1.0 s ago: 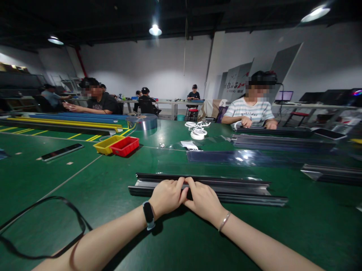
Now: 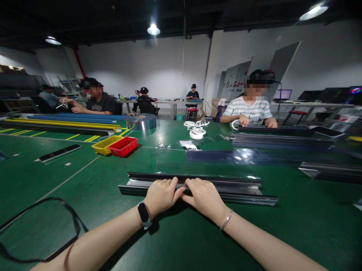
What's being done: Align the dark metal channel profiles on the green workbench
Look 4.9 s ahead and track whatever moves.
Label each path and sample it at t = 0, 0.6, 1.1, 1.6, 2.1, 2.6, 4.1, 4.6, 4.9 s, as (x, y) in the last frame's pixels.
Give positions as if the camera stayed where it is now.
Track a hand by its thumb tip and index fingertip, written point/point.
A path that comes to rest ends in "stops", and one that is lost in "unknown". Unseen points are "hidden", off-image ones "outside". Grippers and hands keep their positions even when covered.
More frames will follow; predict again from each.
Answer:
left hand: (184, 190)/(178, 185) (188, 195)/(180, 194) stops
right hand: (183, 195)/(187, 189) (187, 195)/(191, 193) (186, 195)/(190, 193) (185, 196)/(188, 194) (184, 195)/(187, 194) (183, 196)/(189, 193) (184, 195)/(191, 193) stops

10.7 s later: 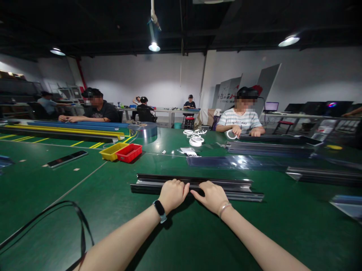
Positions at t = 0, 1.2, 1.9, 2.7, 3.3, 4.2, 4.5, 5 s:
right hand: (194, 190)/(202, 191) (196, 185)/(199, 189) (199, 185)/(202, 191) stops

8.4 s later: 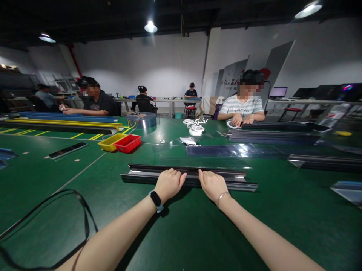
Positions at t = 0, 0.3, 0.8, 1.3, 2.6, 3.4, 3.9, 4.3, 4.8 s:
left hand: (185, 176)/(180, 179) (186, 176)/(180, 180) (187, 174)/(181, 180) (189, 177)/(183, 180) (194, 180)/(187, 180) (192, 177)/(185, 177) (193, 177)/(184, 177) (196, 181)/(188, 180) (196, 179)/(187, 180)

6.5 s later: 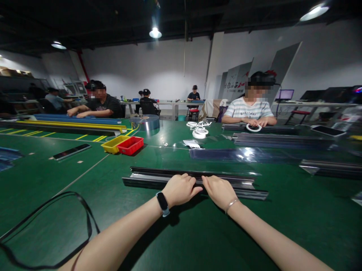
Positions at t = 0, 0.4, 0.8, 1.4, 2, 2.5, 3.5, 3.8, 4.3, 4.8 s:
dark metal channel profile: (193, 183) (193, 184) (190, 184) (190, 184) (190, 184) (189, 184) (187, 183) (185, 182) stops

